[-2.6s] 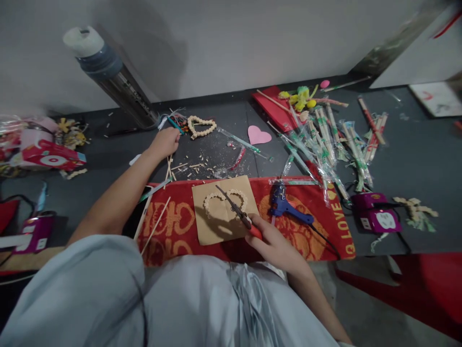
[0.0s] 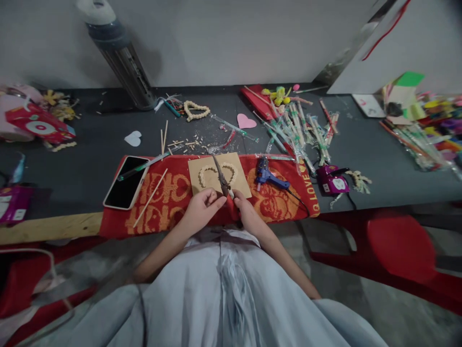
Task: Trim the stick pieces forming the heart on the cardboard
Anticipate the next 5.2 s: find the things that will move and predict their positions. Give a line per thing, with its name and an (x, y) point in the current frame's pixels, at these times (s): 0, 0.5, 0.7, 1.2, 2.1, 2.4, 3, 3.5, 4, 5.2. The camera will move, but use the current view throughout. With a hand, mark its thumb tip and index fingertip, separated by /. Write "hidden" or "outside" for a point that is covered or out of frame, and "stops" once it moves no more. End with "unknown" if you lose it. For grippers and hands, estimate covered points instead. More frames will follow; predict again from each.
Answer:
red-handled shears: (226, 188) (235, 189) (233, 192) (230, 198) (229, 198) (229, 200) (228, 201) (219, 202) (216, 199) (218, 197)
short wooden stick: (216, 197) (212, 176) (212, 169) (215, 174) (213, 176) (213, 176) (211, 178) (201, 181) stops
left hand: (224, 199)/(209, 204) (213, 180)/(214, 187) (213, 173)/(216, 172) (214, 178)/(216, 183) (211, 183)/(211, 189) (210, 183)/(208, 191) (209, 184)/(209, 191) (213, 184)/(206, 185) (210, 185)/(204, 182) (198, 188)/(199, 196)

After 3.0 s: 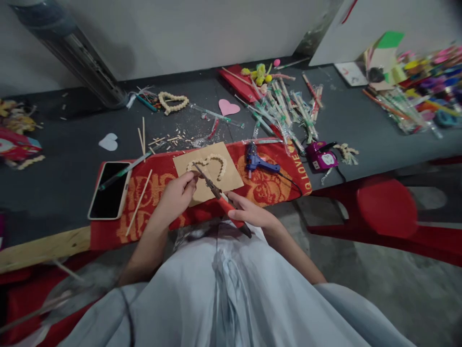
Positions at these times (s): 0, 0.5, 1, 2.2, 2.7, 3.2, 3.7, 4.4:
red-handled shears: (218, 195) (210, 197) (207, 195) (208, 192) (207, 193) (207, 190) (207, 191) (207, 187)
short wooden stick: (198, 174) (187, 179) (183, 179) (185, 182) (185, 181) (185, 178) (182, 183) (185, 178)
left hand: (196, 181)/(198, 187) (199, 180)/(194, 182) (196, 182)/(191, 180) (184, 186)/(188, 195) (185, 186)/(189, 194) (184, 185)/(186, 190) (183, 188)/(182, 200) (184, 182)/(186, 192)
right hand: (225, 213)/(218, 203) (216, 216)/(208, 202) (216, 218)/(212, 198) (220, 213)/(220, 204) (218, 213)/(218, 203) (217, 210)/(219, 203) (220, 211)/(217, 199) (219, 206)/(219, 198)

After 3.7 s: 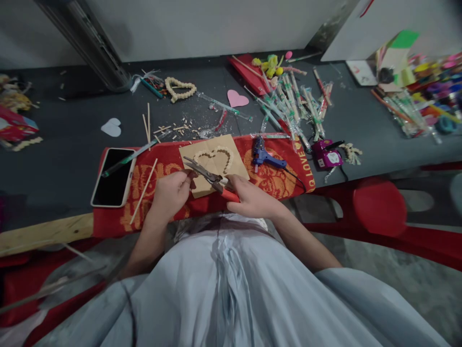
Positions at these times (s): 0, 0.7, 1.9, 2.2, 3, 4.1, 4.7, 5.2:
left hand: (191, 178)/(189, 190) (192, 172)/(194, 182) (195, 169)/(197, 180) (195, 169)/(199, 177) (189, 176)/(192, 185) (193, 171)/(193, 179) (194, 168)/(198, 178) (190, 172)/(192, 169)

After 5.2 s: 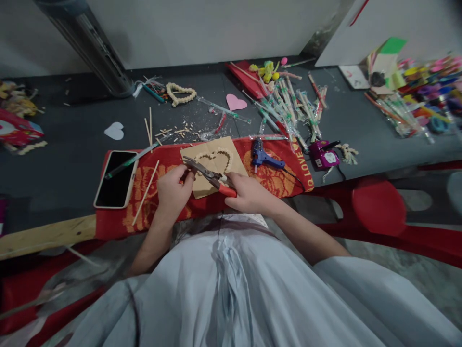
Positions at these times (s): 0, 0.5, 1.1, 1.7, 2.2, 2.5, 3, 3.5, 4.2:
red-handled shears: (213, 179) (211, 173) (214, 173) (213, 173) (211, 163) (218, 161) (213, 164) (212, 161) (210, 181)
short wooden stick: (188, 167) (189, 161) (189, 160) (186, 159) (177, 152) (174, 154) (186, 158) (199, 166) (186, 157)
left hand: (192, 172)/(194, 170) (188, 166)/(191, 168) (189, 162)/(190, 170) (187, 161)/(187, 171) (176, 153)/(180, 163) (173, 154)/(178, 161) (188, 159)/(190, 166) (204, 168)/(203, 178) (188, 168)/(193, 167)
right hand: (227, 197)/(227, 187) (223, 192)/(225, 183) (224, 191)/(227, 185) (225, 190)/(227, 184) (218, 179)/(218, 177) (224, 177)/(226, 174) (219, 183)/(225, 175) (223, 173)/(223, 175) (218, 185)/(216, 188)

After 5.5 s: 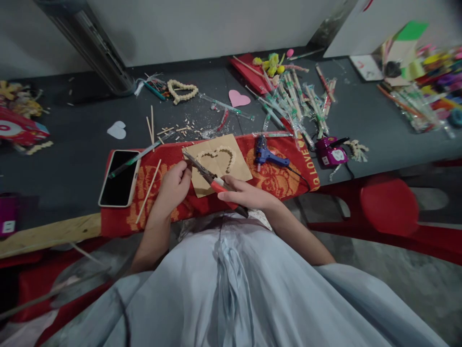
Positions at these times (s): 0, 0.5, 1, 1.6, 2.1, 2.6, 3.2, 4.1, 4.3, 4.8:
short wooden stick: (186, 157) (183, 164) (183, 166) (192, 170) stops
left hand: (190, 170)/(193, 175) (196, 164)/(193, 165) (198, 169)/(194, 164) (190, 174)/(192, 178) (190, 174)/(192, 180) (191, 176)/(195, 181) stops
right hand: (216, 195)/(220, 191) (216, 201)/(216, 185) (224, 202)/(223, 188) (227, 199)/(227, 189) (230, 203)/(228, 193) (236, 206)/(228, 191) (233, 204)/(226, 188) (232, 205)/(227, 189) (231, 203)/(228, 190) (229, 200)/(230, 190)

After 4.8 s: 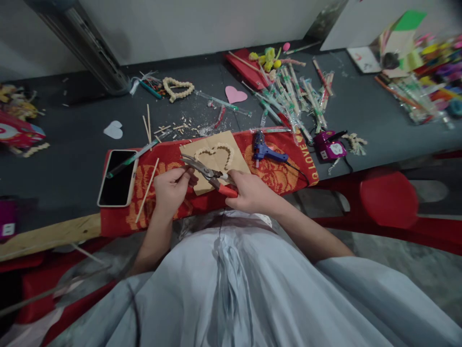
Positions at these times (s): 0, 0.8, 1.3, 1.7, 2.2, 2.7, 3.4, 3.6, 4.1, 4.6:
red-handled shears: (213, 178) (219, 185) (229, 217) (240, 244) (254, 260) (251, 241) (226, 165) (221, 155) (217, 158) (216, 159)
short wooden stick: (188, 168) (190, 177) (205, 208) (216, 236) (228, 251) (226, 226) (203, 145) (199, 138) (195, 142) (196, 143)
left hand: (191, 171)/(195, 178) (194, 181)/(198, 185) (209, 213)/(210, 210) (218, 243)/(219, 232) (229, 264)/(226, 246) (228, 239)/(224, 228) (198, 152)/(198, 159) (191, 145)/(193, 153) (189, 151)/(192, 158) (193, 152)/(194, 157)
right hand: (227, 197)/(228, 187) (235, 207)/(232, 193) (242, 238)/(243, 226) (254, 267)/(251, 252) (268, 284)/(261, 265) (265, 268)/(258, 249) (233, 189)/(234, 179) (228, 176)/(228, 167) (226, 177)/(226, 163) (224, 176)/(228, 167)

